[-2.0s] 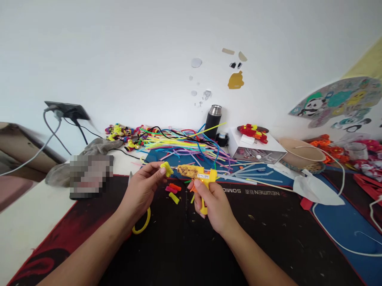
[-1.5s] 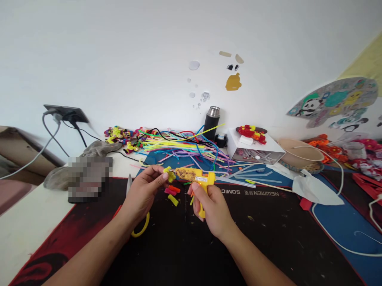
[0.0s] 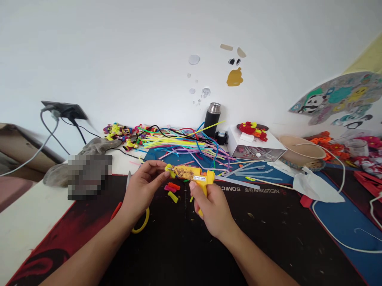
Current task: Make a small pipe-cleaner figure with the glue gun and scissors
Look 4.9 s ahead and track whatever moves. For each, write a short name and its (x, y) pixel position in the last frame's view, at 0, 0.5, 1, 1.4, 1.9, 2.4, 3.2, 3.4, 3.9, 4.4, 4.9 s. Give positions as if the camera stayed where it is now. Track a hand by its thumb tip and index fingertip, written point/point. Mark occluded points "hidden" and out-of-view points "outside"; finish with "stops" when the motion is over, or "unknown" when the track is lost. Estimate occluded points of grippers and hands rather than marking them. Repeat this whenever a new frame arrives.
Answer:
left hand: (172, 171)/(165, 167) (172, 172)/(165, 166) (172, 171)/(164, 165) (171, 171)/(163, 165) (170, 171)/(163, 164) (168, 170)/(160, 161) (166, 168)/(159, 160) (166, 168)/(159, 160) (165, 167)/(157, 159) stops

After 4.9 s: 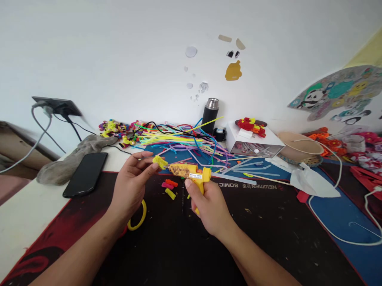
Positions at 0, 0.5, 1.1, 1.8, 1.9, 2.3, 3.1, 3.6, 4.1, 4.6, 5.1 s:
yellow hot glue gun: (193, 174) (195, 173) (194, 174) (193, 174) (193, 174) (195, 173) (195, 173) (195, 173) (193, 174) (192, 174) (209, 169)
larger yellow pipe-cleaner piece: (160, 162) (160, 162) (159, 162) (159, 161) (159, 161) (159, 162) (161, 163) (159, 161) (158, 162) (157, 160) (149, 156)
left hand: (160, 163)/(151, 155) (159, 163)/(152, 155) (158, 162)/(151, 154) (158, 162)/(151, 154) (158, 163)/(150, 154) (159, 163)/(151, 154) (162, 165)/(154, 155) (159, 163)/(150, 154) (158, 163)/(150, 154) (157, 161)/(148, 153) (148, 156)/(142, 149)
right hand: (184, 178)/(193, 203) (186, 176)/(195, 202) (184, 177)/(185, 194) (184, 179)/(187, 197) (185, 179)/(186, 196) (187, 177)/(186, 194) (186, 176)/(190, 197) (187, 177)/(191, 198) (185, 178)/(190, 198) (184, 178)/(186, 195) (204, 166)/(197, 177)

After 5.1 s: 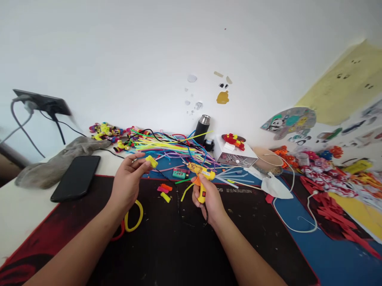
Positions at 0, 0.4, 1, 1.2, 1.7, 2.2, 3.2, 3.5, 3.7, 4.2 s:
yellow hot glue gun: (202, 175) (219, 196) (217, 201) stops
larger yellow pipe-cleaner piece: (152, 161) (155, 163) (156, 164) (157, 165) (159, 167) (161, 168) (172, 176) stops
small yellow pipe-cleaner piece: (165, 197) (165, 197) (165, 197) (165, 197) (164, 195) (160, 192) (174, 179) stops
left hand: (152, 161)/(144, 155) (156, 163)/(149, 157) (157, 164)/(149, 157) (158, 165)/(151, 158) (160, 166)/(153, 159) (162, 167)/(155, 160) (176, 178)/(168, 168) stops
right hand: (200, 172)/(191, 181) (217, 191)/(208, 198) (216, 202)/(223, 225) (209, 210)/(214, 225) (164, 199)/(167, 195) (161, 196)/(162, 197) (175, 179)/(176, 181) (175, 180)/(176, 181) stops

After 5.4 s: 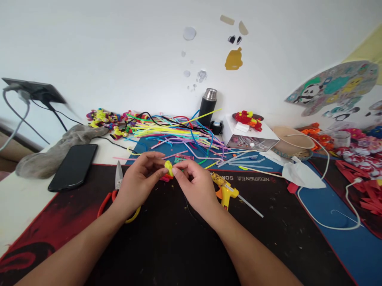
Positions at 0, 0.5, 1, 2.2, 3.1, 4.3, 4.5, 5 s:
larger yellow pipe-cleaner piece: (168, 165) (156, 156) (157, 156) (167, 167) (169, 170) stops
pink pipe-cleaner piece: (165, 180) (165, 180) (162, 179) (171, 164) stops
left hand: (169, 168)/(164, 158) (157, 155)/(148, 146) (157, 156)/(150, 146) (168, 165)/(164, 155) (172, 169)/(167, 159) (175, 171)/(172, 162) (173, 169)/(170, 166) (171, 168)/(168, 164)
right hand: (174, 169)/(173, 172) (167, 179)/(166, 178) (166, 180)/(169, 179) (174, 168)/(173, 171) (175, 169)/(175, 173) (174, 172)/(172, 167) (173, 172)/(171, 168) (173, 169)/(171, 167)

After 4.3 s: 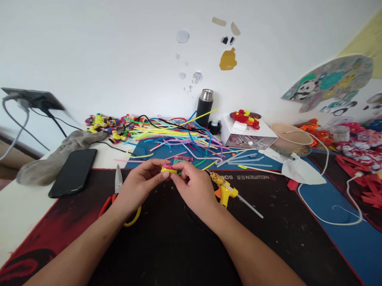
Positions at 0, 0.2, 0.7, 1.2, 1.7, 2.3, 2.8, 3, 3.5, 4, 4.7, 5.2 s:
left hand: (172, 173)/(170, 164) (171, 171)/(168, 168) (169, 170)/(167, 167) (170, 170)/(168, 169) (170, 171)/(168, 169) (170, 166)/(167, 169) (171, 168)/(165, 171) (172, 169)/(164, 173) (172, 168)/(164, 171) (171, 169)/(163, 172) (167, 162)/(160, 167) (171, 168)/(164, 173)
right hand: (173, 174)/(171, 169) (171, 174)/(170, 170) (171, 171)/(169, 169) (171, 171)/(170, 169) (170, 169)/(171, 166) (170, 170)/(170, 169) (169, 169)/(169, 171) (168, 169)/(170, 174) (168, 167)/(172, 172) (169, 167)/(172, 171) (173, 163)/(174, 166) (169, 166)/(172, 174)

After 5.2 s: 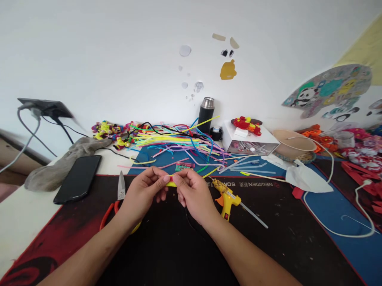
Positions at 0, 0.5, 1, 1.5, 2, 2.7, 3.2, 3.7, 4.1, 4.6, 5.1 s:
larger yellow pipe-cleaner piece: (171, 183) (173, 180) (169, 178) (168, 176) (166, 176) (165, 180) (168, 177) (167, 175) (169, 171) (168, 173) (173, 173)
pink pipe-cleaner piece: (171, 179) (170, 174) (168, 172) (167, 171) (167, 173) (166, 178) (168, 173) (170, 172) (169, 175) (167, 177) (176, 168)
left hand: (174, 175)/(167, 180) (173, 175)/(171, 174) (168, 170)/(166, 179) (170, 175)/(170, 170) (171, 175)/(169, 173) (169, 178)/(167, 179) (170, 176)/(168, 174) (174, 177)/(169, 168) (172, 175)/(167, 173) (172, 177)/(167, 175) (168, 175)/(169, 168)
right hand: (172, 173)/(175, 180) (177, 169)/(177, 177) (171, 179)/(172, 175) (171, 178)/(172, 174) (171, 177)/(173, 177) (170, 178)/(175, 179) (182, 165)/(179, 168) (172, 174)/(172, 175) (170, 176)/(172, 174) (170, 176)/(174, 179) (178, 170)/(179, 183)

